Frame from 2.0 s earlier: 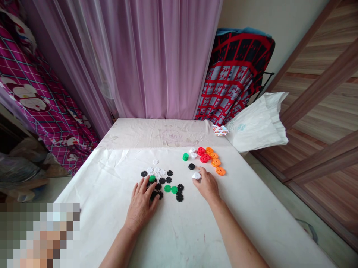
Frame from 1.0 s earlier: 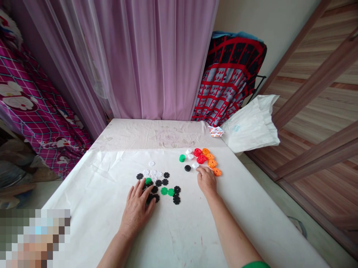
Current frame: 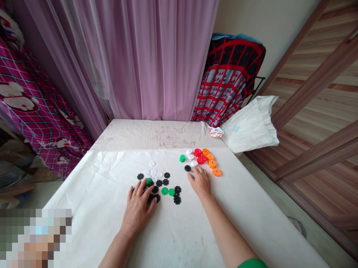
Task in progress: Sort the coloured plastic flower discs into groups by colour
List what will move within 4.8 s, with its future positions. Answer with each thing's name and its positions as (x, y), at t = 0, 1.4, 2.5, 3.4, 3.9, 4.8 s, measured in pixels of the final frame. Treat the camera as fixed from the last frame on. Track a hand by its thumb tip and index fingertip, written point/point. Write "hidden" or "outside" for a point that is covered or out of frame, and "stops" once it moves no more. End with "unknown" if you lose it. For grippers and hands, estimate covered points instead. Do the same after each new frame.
left hand: (153, 198)/(154, 187) (152, 196)/(157, 189) (156, 201)/(151, 184) (149, 194)/(146, 179) (121, 182)/(128, 184) (104, 173)/(112, 172)
right hand: (190, 173)/(191, 171) (189, 184)/(186, 182) (161, 195)/(160, 182) (167, 183)/(164, 176) (169, 176)/(166, 174) (168, 171)/(167, 173)

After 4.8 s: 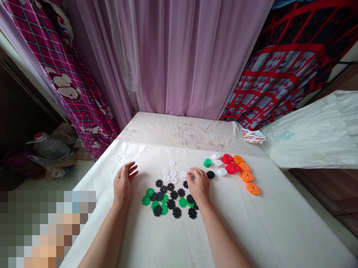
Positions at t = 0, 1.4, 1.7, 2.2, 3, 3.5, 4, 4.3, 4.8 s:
black flower disc: (186, 184) (186, 184) (186, 184) (185, 183) (196, 185) (199, 184) (198, 186) (200, 185) (213, 172)
left hand: (125, 165)/(132, 164) (128, 165)/(135, 164) (128, 164)/(135, 164) (131, 164)/(137, 164) stops
right hand: (189, 173)/(187, 175) (149, 219)/(143, 204) (155, 195)/(148, 186) (189, 185)/(186, 179) (193, 193)/(192, 190) (198, 188)/(198, 182) (198, 188)/(198, 182) (201, 185)/(202, 182) (213, 173)/(215, 171)

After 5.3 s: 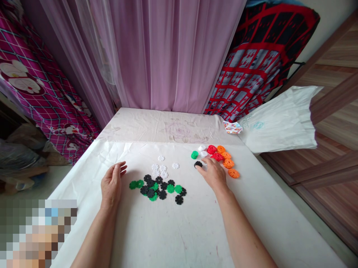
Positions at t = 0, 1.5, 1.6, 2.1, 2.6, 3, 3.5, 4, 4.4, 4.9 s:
black flower disc: (182, 191) (198, 164) (198, 165) (198, 165) hidden hidden hidden hidden hidden hidden
black flower disc: (179, 199) (179, 199) (179, 199) (178, 198) (200, 164) (198, 165) (198, 165) (198, 165) (198, 165) hidden
black flower disc: (171, 183) (171, 183) (171, 183) (171, 183) (171, 183) (171, 183) (171, 183) (171, 182) (188, 170) (200, 164)
green flower disc: (178, 189) (178, 189) (178, 189) (178, 189) (178, 189) (178, 189) (175, 186) (180, 183) stops
green flower disc: (170, 188) (170, 188) (170, 188) (170, 188) (170, 188) (170, 188) (172, 188) (179, 187) (185, 186) (185, 186)
right hand: (199, 165)/(201, 161) (200, 166)/(202, 162) (201, 168)/(201, 165) (181, 200)/(179, 197) (201, 165)/(202, 162) (201, 166)/(201, 163) (171, 189)/(173, 181) (174, 186)/(174, 179) (188, 174)/(189, 169) (200, 164)/(201, 161)

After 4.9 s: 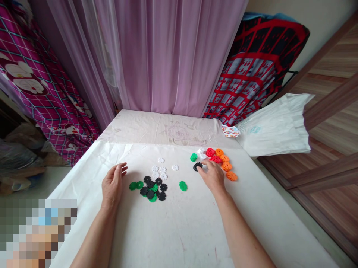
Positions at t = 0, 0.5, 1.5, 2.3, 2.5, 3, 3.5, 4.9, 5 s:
black flower disc: (163, 187) (163, 187) (203, 164) (197, 165) stops
black flower disc: (158, 182) (158, 182) (158, 182) (158, 182) (158, 182) (158, 182) (160, 183) (189, 178) (189, 179)
left hand: (120, 164)/(125, 165) (120, 164)/(125, 165) (120, 165)/(125, 165) (120, 164)/(125, 165) (120, 164)/(125, 165) (120, 165)/(125, 165) (119, 165)/(125, 165) (120, 172)/(121, 166) (120, 172)/(121, 167)
right hand: (198, 166)/(200, 163) (179, 182)/(177, 180) (206, 164)/(205, 165) (199, 166)/(199, 160) (200, 167)/(198, 161) (169, 185)/(164, 180) (162, 186)/(161, 182) (192, 176)/(189, 173) (194, 177)/(189, 174)

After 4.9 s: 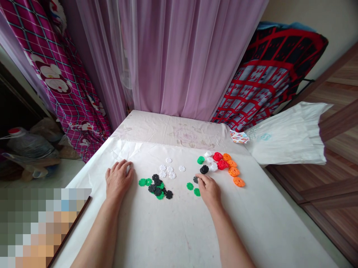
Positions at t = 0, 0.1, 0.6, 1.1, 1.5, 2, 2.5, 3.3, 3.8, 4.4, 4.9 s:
black flower disc: (196, 179) (196, 181) (196, 181) (196, 181) (196, 181) (196, 181) (196, 181) (196, 181) (196, 181) (195, 180) (205, 170)
black flower disc: hidden hidden hidden hidden hidden (176, 191) (180, 192) (207, 171) (206, 168) (205, 168) hidden
right hand: (199, 178)/(195, 175) (201, 180)/(196, 177) (170, 194)/(167, 184) (169, 197)/(167, 181) (165, 205)/(160, 192) (178, 195)/(176, 188) (186, 194)/(183, 188) (206, 175)/(206, 170) (207, 169)/(207, 165) (199, 184)/(197, 179) (205, 174)/(206, 171)

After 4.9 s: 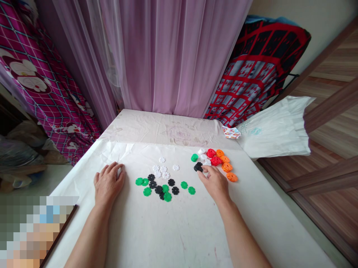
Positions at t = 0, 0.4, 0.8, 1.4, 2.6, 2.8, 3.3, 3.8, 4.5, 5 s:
black flower disc: (175, 191) (175, 191) (175, 191) (175, 191) (194, 175) (201, 165) (198, 166) (198, 166) hidden hidden
black flower disc: (171, 182) (171, 182) (171, 182) (171, 182) (171, 182) (171, 182) (171, 182) (171, 181) (200, 164) (199, 166)
right hand: (199, 172)/(200, 169) (201, 166)/(202, 163) (190, 181)/(188, 181) (177, 195)/(176, 190) (195, 177)/(195, 174) (203, 167)/(203, 164) (202, 167)/(199, 167) (172, 185)/(172, 182) (201, 165)/(202, 163) (187, 174)/(183, 174)

